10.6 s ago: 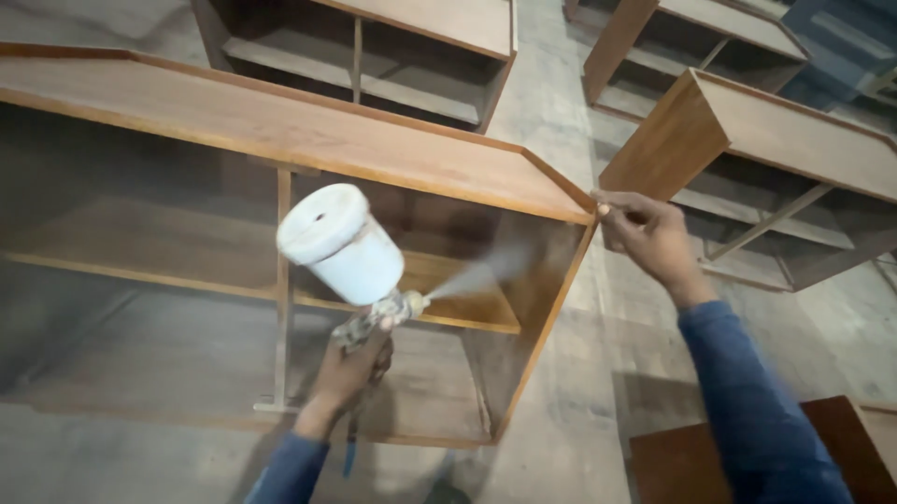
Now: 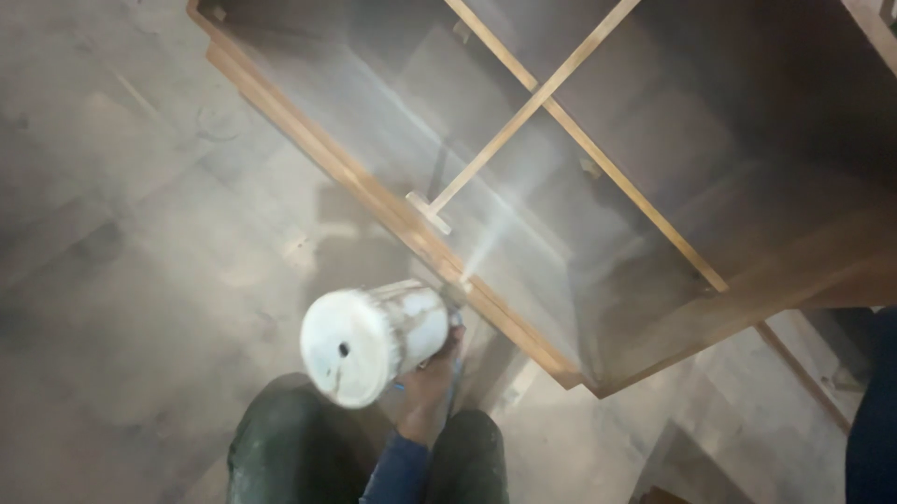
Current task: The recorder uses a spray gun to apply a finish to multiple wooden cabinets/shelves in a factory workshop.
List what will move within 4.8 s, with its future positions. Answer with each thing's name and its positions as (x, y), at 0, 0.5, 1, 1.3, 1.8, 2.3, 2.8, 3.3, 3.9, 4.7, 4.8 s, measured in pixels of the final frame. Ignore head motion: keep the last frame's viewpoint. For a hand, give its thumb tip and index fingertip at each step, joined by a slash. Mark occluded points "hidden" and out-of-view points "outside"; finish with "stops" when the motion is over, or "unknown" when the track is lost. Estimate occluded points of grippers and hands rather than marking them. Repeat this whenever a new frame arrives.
spray gun with white cup and blue hose: (399, 333) (465, 319) (526, 304) (456, 292) (507, 289) (553, 283) (569, 279) (592, 251) (614, 242) (620, 261) (625, 241)
left hand: (467, 341)/(457, 325) (505, 360)/(494, 336) (533, 353)/(521, 339) (494, 322)/(489, 302) (519, 332)/(512, 317) (555, 338)/(543, 322) (561, 339)/(556, 327) (559, 299)/(565, 269) (579, 283)/(571, 250) (580, 326)/(578, 293) (585, 303)/(593, 273)

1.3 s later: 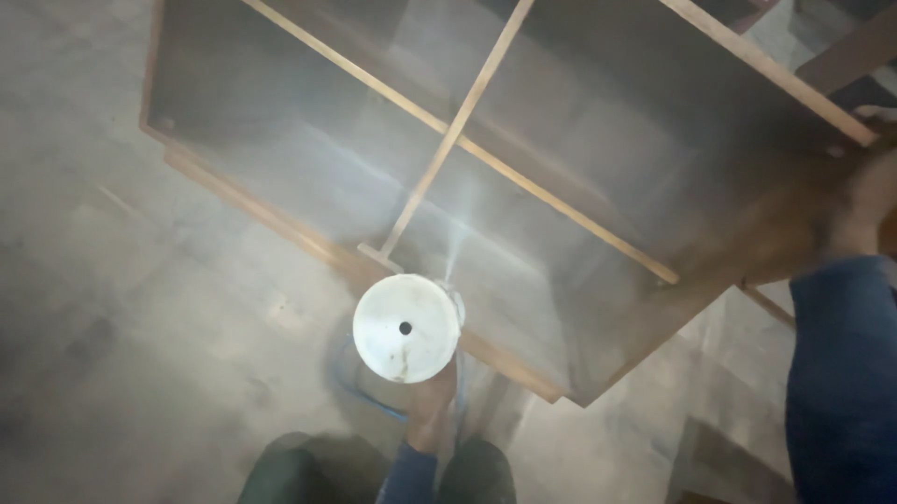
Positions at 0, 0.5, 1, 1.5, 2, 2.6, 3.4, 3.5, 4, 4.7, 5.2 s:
spray gun with white cup and blue hose: (416, 328) (458, 315) (497, 302) (516, 295) (525, 266) (542, 254) (552, 270) (543, 252) (565, 275) (569, 284) (575, 290)
left hand: (457, 349)/(449, 331) (475, 354)/(468, 341) (507, 354)/(495, 341) (518, 354)/(513, 343) (501, 316)/(504, 287) (514, 298)/(503, 268) (522, 338)/(519, 308) (515, 316)/(520, 287) (551, 348)/(540, 309) (552, 358)/(533, 312) (548, 360)/(541, 323)
right hand: outside/(862, 130) outside/(872, 140) (881, 188)/(846, 172) (882, 207)/(854, 191) (869, 220)/(849, 211) (855, 230)/(837, 219) (854, 231)/(836, 221) (855, 232)/(838, 222) (857, 235)/(841, 222) (860, 232)/(840, 225) (863, 230)/(842, 227)

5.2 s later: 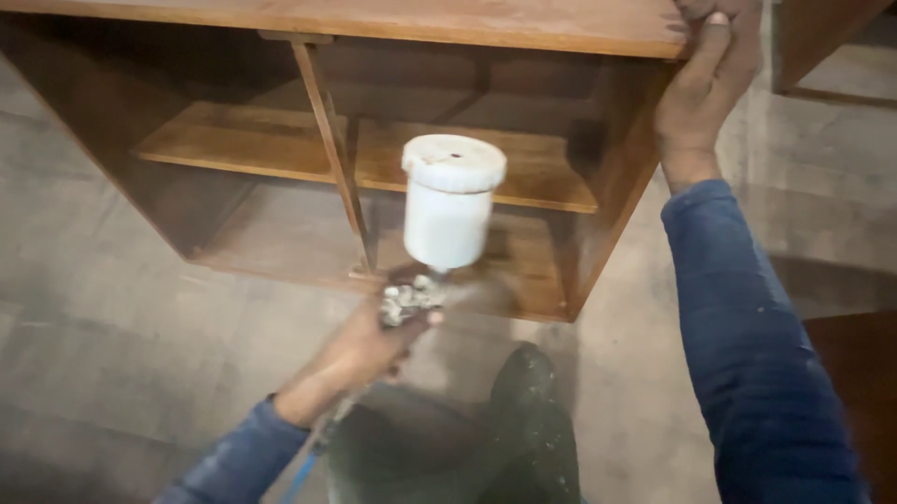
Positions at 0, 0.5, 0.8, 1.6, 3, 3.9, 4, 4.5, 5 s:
spray gun with white cup and blue hose: (443, 234) (305, 251) (346, 301) (383, 244) (422, 236) (467, 256) (471, 259) (408, 217) (533, 204)
left hand: (433, 310)/(427, 276) (317, 324)/(304, 292) (373, 363)/(386, 352) (405, 300)/(404, 295) (449, 279)/(449, 284) (473, 298)/(470, 280) (483, 293)/(482, 279) (412, 266)/(395, 245) (517, 255)/(505, 241)
right hand: (724, 18)/(706, 24) outside/(721, 1) outside/(724, 1) outside (763, 0)/outside outside outside outside outside

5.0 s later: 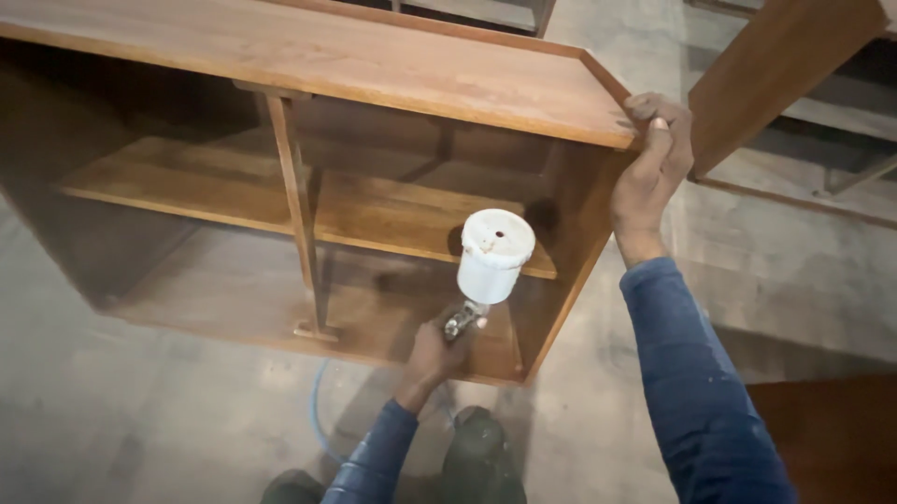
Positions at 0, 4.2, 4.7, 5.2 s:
spray gun with white cup and blue hose: (488, 274) (163, 313) (189, 294) (148, 275)
left hand: (471, 325)/(459, 309) (179, 355)/(190, 345) (204, 334)/(204, 329) (175, 316)/(165, 304)

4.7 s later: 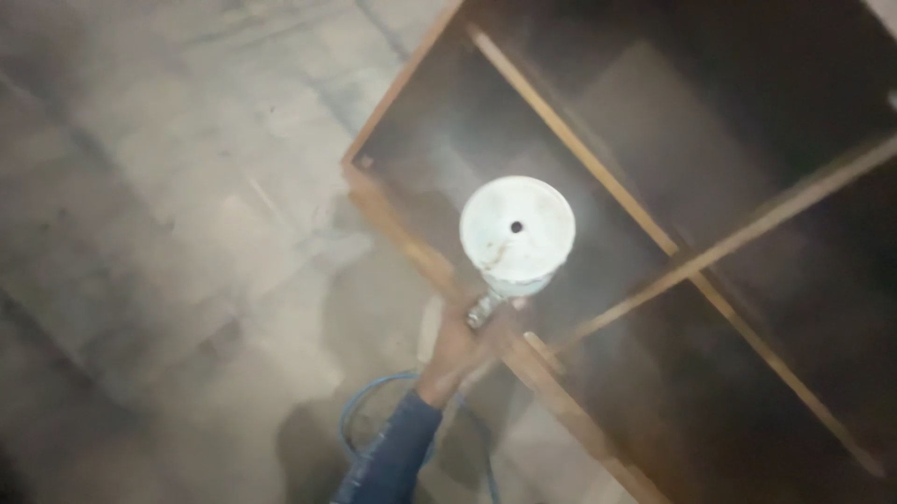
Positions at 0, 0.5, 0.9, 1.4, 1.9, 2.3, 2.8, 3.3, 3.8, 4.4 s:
spray gun with white cup and blue hose: (513, 255) (503, 217) (557, 229) (601, 238) (617, 242) (630, 230) (601, 202) (585, 201) (578, 200) (574, 195)
left hand: (507, 305)/(497, 294) (503, 273)/(493, 252) (540, 290)/(526, 270) (572, 299)/(563, 262) (587, 299)/(580, 273) (587, 280)/(581, 248) (563, 263)/(546, 227) (551, 270)/(536, 232) (544, 272)/(525, 238) (527, 267)/(506, 219)

